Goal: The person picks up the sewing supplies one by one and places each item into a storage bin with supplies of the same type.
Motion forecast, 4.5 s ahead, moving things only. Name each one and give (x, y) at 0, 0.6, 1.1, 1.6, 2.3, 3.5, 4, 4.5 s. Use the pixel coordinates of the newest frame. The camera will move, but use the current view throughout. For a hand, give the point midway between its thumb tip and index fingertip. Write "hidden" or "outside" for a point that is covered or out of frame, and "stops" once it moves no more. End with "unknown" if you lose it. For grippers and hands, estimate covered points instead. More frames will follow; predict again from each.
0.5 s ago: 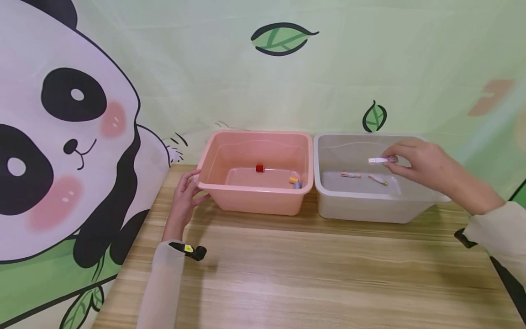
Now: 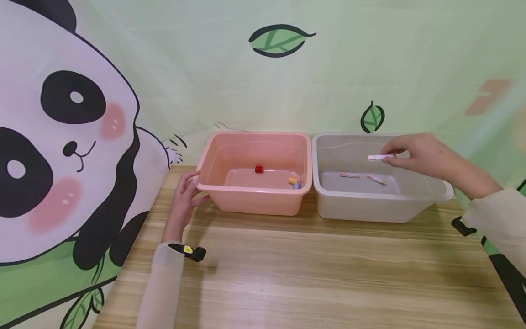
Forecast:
small white and pink sewing tool: (381, 157) (377, 158) (376, 156) (375, 151) (377, 143) stops
right hand: (370, 162) (366, 161) (365, 159) (363, 154) (365, 147) stops

